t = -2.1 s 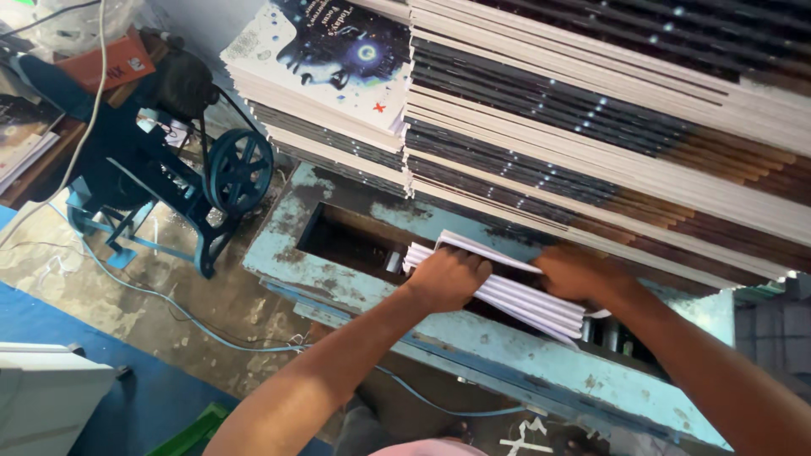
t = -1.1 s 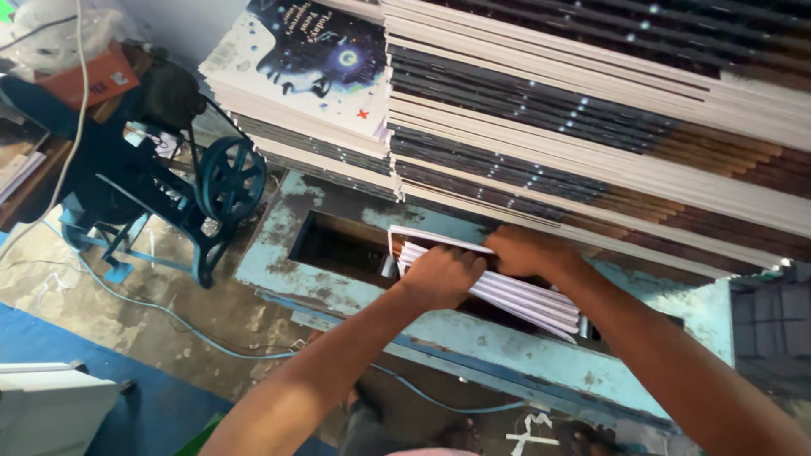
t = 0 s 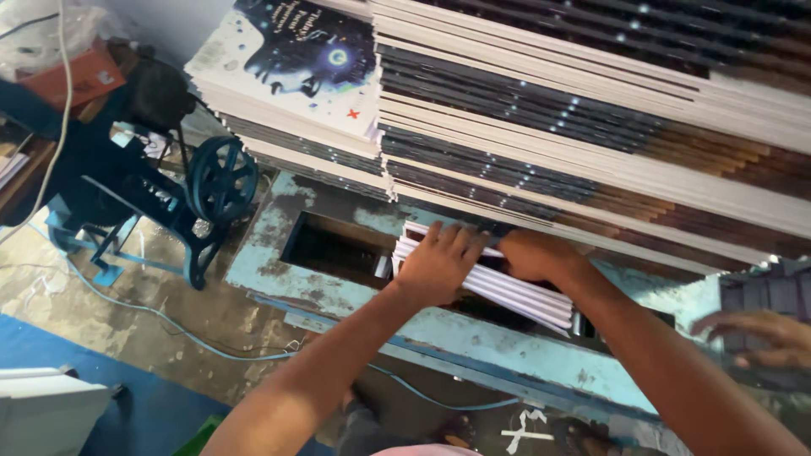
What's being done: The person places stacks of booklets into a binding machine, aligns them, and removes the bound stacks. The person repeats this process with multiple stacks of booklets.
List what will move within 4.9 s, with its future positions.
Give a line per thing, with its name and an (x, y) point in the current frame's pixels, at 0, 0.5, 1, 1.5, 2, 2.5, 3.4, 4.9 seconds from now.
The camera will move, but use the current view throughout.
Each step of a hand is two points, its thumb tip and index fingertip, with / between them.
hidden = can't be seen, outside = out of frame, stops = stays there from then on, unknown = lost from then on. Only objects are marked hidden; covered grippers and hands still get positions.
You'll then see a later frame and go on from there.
stack of brown noteX booklets: (488, 285) (491, 277) (492, 279) (492, 288) (492, 292) (489, 290) (552, 302) (522, 290)
single brown noteX booklet: (488, 248) (492, 261) (499, 257) (504, 253) (494, 249) (553, 257) (711, 396) hidden
left hand: (463, 285)/(483, 235) (462, 287)/(479, 251) (466, 295)/(491, 240) (466, 297)/(507, 263) (466, 291)/(490, 262) (465, 286)/(477, 264) (533, 315)/(538, 282) (504, 305)/(508, 272)
right hand: (511, 268)/(506, 260) (520, 323)/(534, 262) (527, 274)/(528, 267) (532, 265)/(531, 261) (521, 273)/(513, 255) (604, 269)/(605, 272) (755, 423)/(764, 425) (469, 384)/(464, 375)

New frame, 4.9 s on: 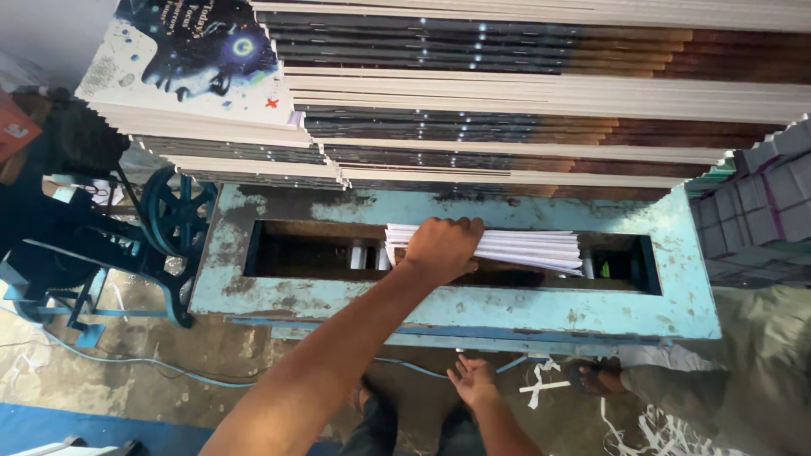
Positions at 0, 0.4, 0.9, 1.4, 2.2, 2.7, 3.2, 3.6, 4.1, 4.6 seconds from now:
right hand: (467, 355)/(462, 347) (470, 353)/(462, 345) (454, 369)/(443, 366) (489, 282)/(492, 207) (478, 278)/(482, 228) (476, 274)/(489, 243) stops

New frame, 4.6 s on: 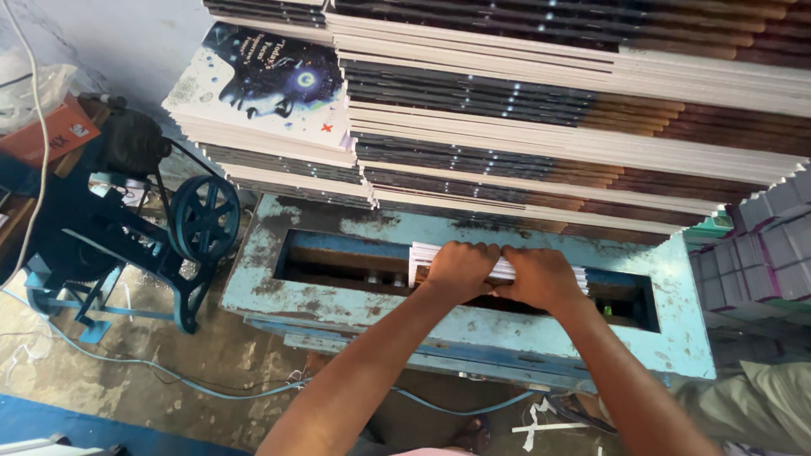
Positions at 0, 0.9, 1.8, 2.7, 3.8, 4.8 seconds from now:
left hand: (489, 290)/(486, 259) (489, 292)/(486, 259) (489, 291)/(485, 259) (438, 284)/(431, 256) (440, 284)/(440, 234) (419, 276)/(417, 241)

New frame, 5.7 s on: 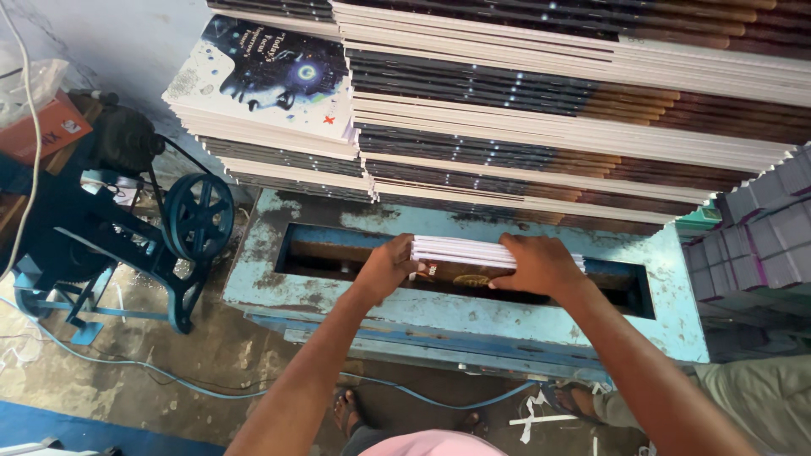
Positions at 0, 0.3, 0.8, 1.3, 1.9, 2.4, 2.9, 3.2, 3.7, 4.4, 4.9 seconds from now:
stack of brown noteX booklets: (492, 261) (494, 263) (491, 262) (493, 262) (496, 261) (504, 240) (590, 269) (598, 287) (601, 293) (621, 315) (670, 347)
left hand: (422, 267)/(420, 242) (422, 269)/(421, 247) (421, 266)/(422, 241) (423, 267)/(422, 242) (417, 267)/(411, 233) (417, 277)/(419, 250) (567, 334)/(533, 306) (605, 353)/(562, 327) (617, 361)/(571, 335) (570, 324)/(540, 314) (633, 337)/(606, 343)
right hand: (495, 287)/(505, 246) (495, 288)/(503, 250) (496, 286)/(496, 248) (496, 286)/(496, 247) (499, 284)/(500, 251) (549, 277)/(562, 233) (615, 295)/(578, 273) (607, 306)/(563, 287) (607, 309)/(569, 293) (651, 325)/(635, 323) (694, 356)/(665, 350)

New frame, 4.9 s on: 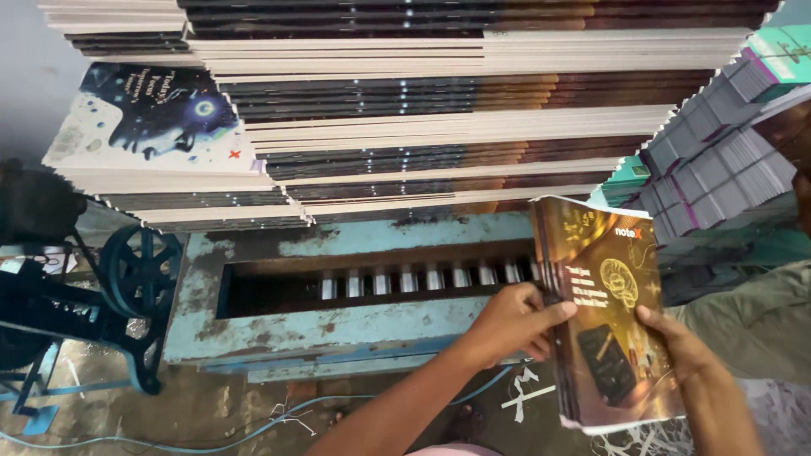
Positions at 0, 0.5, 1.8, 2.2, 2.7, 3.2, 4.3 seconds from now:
stack of brown noteX booklets: (606, 312) (593, 308) (619, 279) (614, 278) (584, 287) stops
stack of blue galaxy-face booklets: (152, 117) (152, 117) (152, 117) (152, 117) (152, 117) (132, 130) outside
left hand: (567, 311)/(547, 321) (572, 298)/(562, 308) (572, 280)/(557, 284) (533, 260)/(513, 270) (187, 215)/(192, 219) (17, 161)/(64, 172) outside
right hand: (641, 310)/(617, 309) (618, 305)/(574, 304) (638, 270)/(637, 271) (637, 268)/(669, 258) (322, 243)/(329, 213) (168, 203)/(142, 154) outside

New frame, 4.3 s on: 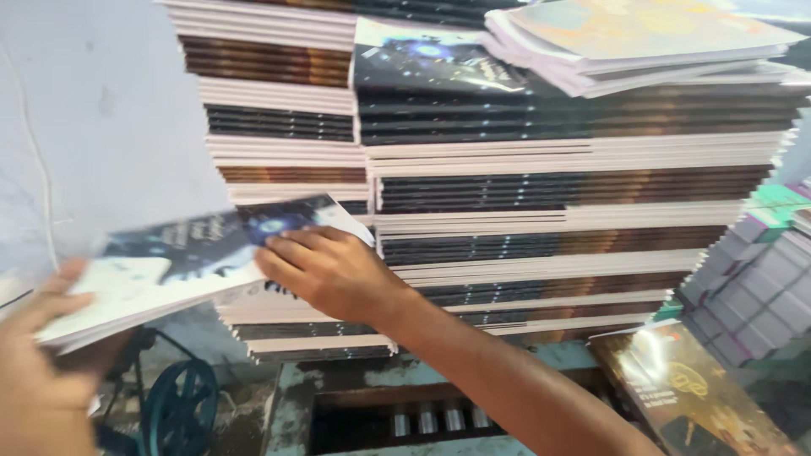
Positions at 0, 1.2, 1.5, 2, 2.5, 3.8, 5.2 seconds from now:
stack of blue galaxy-face booklets: (209, 266) (560, 1) (681, 22) (675, 13) (643, 45) hidden hidden
stack of blue galaxy-face booklets: (272, 307) (272, 307) (272, 307) (272, 307) (272, 307) (261, 292) (454, 392)
left hand: (74, 306)/(80, 271) outside (614, 109)/(600, 22) (545, 58)/(574, 15) (330, 80)/(327, 73) (207, 325)/(206, 335) (404, 407)/(402, 378)
right hand: (282, 269)/(263, 252) outside/(771, 4) (784, 28)/(760, 22) (768, 37)/(756, 20) (701, 85)/(708, 79) (317, 333)/(295, 299) (498, 398)/(476, 356)

